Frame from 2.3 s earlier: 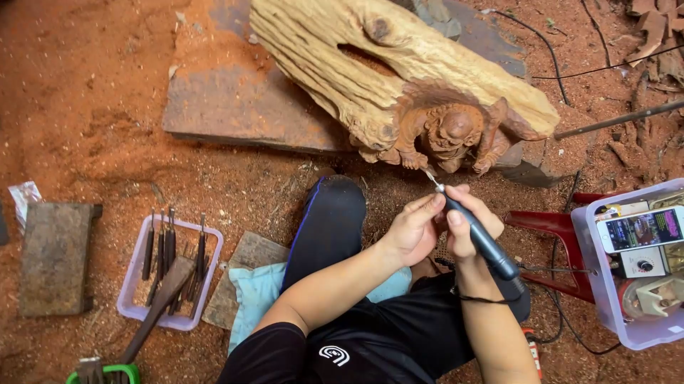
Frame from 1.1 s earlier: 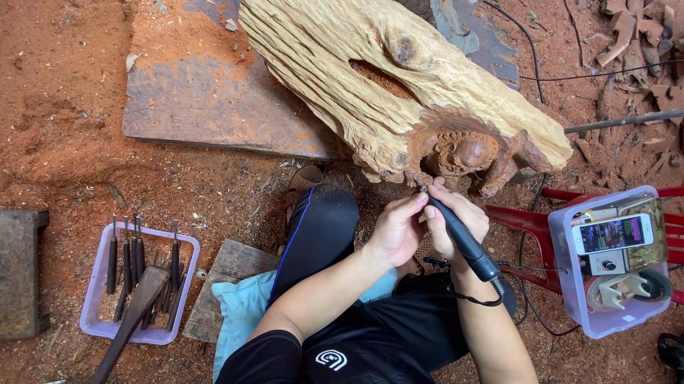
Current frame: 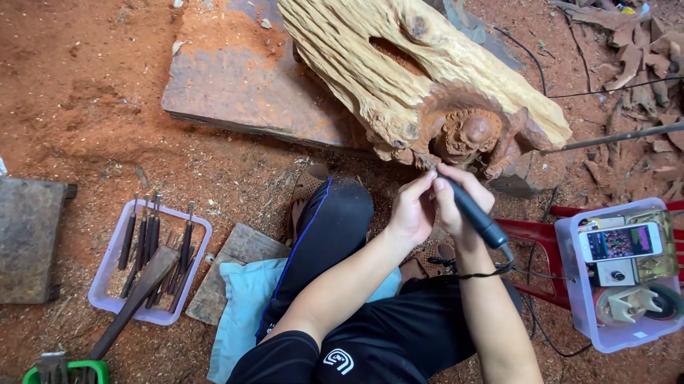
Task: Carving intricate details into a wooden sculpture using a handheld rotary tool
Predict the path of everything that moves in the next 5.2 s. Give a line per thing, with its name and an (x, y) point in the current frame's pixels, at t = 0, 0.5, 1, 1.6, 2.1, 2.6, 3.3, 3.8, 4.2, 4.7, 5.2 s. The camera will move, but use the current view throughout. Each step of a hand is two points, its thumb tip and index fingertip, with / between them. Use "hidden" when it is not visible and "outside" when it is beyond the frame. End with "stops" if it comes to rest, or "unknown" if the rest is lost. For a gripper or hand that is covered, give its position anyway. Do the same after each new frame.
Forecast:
black corded rotary carving tool: (473, 211) (446, 211) (471, 201) (475, 196) (469, 199) (478, 197) (473, 198) (478, 195) (481, 198) (479, 204) (481, 204)
left hand: (436, 170)/(442, 173) (421, 171)/(430, 171) (434, 167)/(440, 169) (434, 167)/(442, 167) (434, 167)/(440, 169) (439, 169)/(444, 170) (433, 169)/(439, 170) (439, 164)/(444, 168) (442, 166)/(446, 167) (443, 173)/(447, 172) (446, 173)/(448, 172)
right hand: (441, 178)/(440, 165) (417, 177)/(422, 162) (439, 168)/(439, 156) (439, 164)/(439, 152) (437, 167)/(437, 155) (444, 161)/(443, 151) (438, 164)/(440, 153) (445, 165)/(445, 154) (448, 165)/(448, 154) (450, 169)/(451, 160) (451, 171)/(451, 161)

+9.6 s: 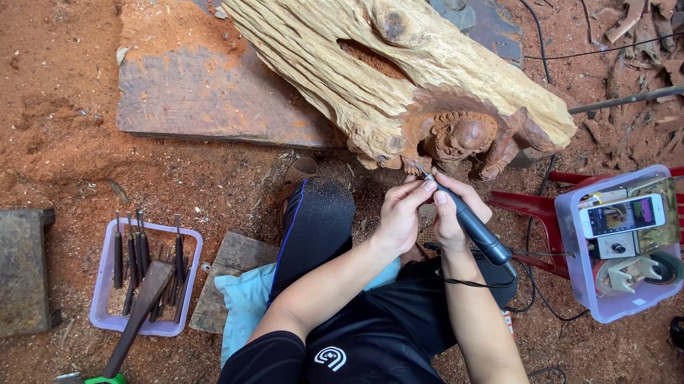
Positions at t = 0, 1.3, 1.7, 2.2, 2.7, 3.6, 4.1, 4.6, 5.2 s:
black corded rotary carving tool: (471, 223) (457, 221) (455, 220) (468, 221) (470, 233) (430, 242) (429, 228) (433, 218) (438, 214)
left hand: (435, 186)/(441, 183) (418, 183)/(425, 181) (419, 179)/(425, 177) (429, 181)/(435, 180) (437, 193)/(442, 189) (412, 188)/(424, 190) (404, 192)/(412, 197) (406, 175)/(412, 183) (406, 170)/(409, 175)
right hand: (440, 189)/(443, 174) (422, 189)/(425, 176) (418, 187)/(422, 174) (437, 186)/(440, 171) (441, 200)/(443, 182) (402, 217)/(411, 190) (395, 198)/(398, 180) (402, 190)/(404, 172) (408, 186)/(409, 170)

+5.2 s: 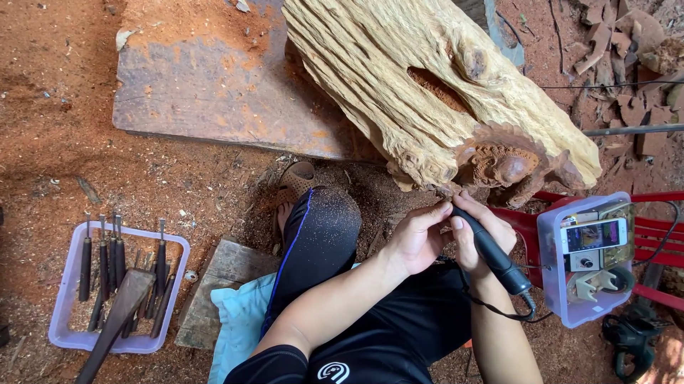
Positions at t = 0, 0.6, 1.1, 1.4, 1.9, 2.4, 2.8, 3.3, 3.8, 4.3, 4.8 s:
black corded rotary carving tool: (488, 247) (479, 253) (472, 251) (488, 251) (486, 257) (489, 259) (494, 258) stops
left hand: (454, 201)/(458, 206) (449, 206)/(455, 211) (443, 206)/(451, 210) (454, 206)/(461, 210) (453, 211)/(461, 212) (456, 214)/(462, 213) (465, 217)/(472, 213) stops
right hand: (457, 217)/(456, 200) (448, 223)/(450, 205) (445, 220)/(447, 201) (457, 221)/(457, 203) (456, 229)/(456, 209) (466, 233)/(466, 212) (475, 233)/(475, 210) (474, 234)/(476, 214) stops

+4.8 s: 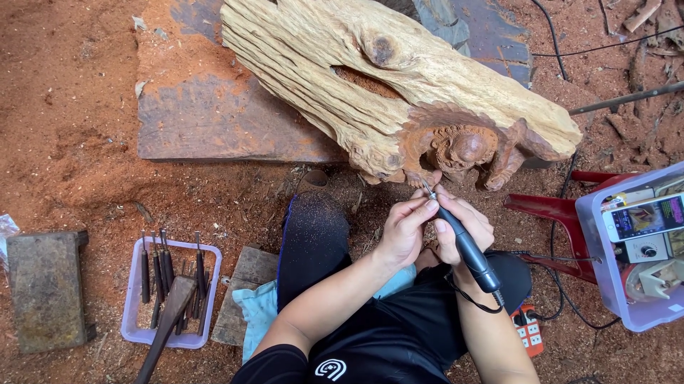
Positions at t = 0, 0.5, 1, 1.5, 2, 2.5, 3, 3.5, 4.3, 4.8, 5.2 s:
black corded rotary carving tool: (467, 246) (463, 248) (462, 253) (460, 254) (429, 262) (404, 244) (401, 242) (398, 240) (401, 237) stops
left hand: (439, 204)/(446, 200) (435, 205)/(444, 202) (438, 208)/(446, 203) (435, 209)/(445, 203) (431, 225)/(438, 218) (402, 206)/(413, 204) (407, 209)/(413, 212) stops
right hand: (436, 220)/(437, 198) (434, 220)/(437, 199) (432, 227)/(437, 205) (433, 227)/(439, 205) (437, 261)/(439, 227) (398, 249)/(410, 212) (395, 243)/(415, 209) (394, 240)/(413, 207) (398, 239)/(417, 205) stops

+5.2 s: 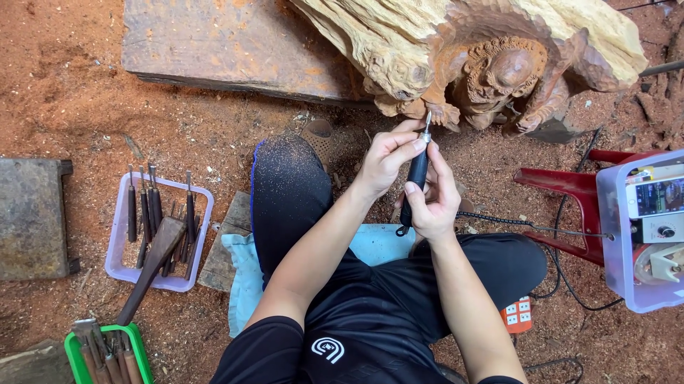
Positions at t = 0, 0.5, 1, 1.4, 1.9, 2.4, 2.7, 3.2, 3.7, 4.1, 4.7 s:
black corded rotary carving tool: (416, 179) (416, 182) (418, 208) (409, 179) (415, 178) (416, 180) stops
left hand: (424, 144)/(428, 153) (424, 148)/(433, 150) (427, 175)/(439, 179) (418, 141)/(424, 149) (424, 141)/(428, 151) (423, 141)/(428, 151) (424, 143)/(429, 150) (424, 140)/(430, 148) stops
right hand: (409, 182)/(435, 145) (411, 187)/(436, 150) (411, 200)/(437, 164) (403, 179)/(430, 140) (410, 178)/(436, 139) (410, 179)/(435, 142) (411, 180)/(435, 141) (411, 178)/(435, 139) (410, 177)/(434, 138) (415, 178)/(439, 140) (416, 179)/(439, 140)

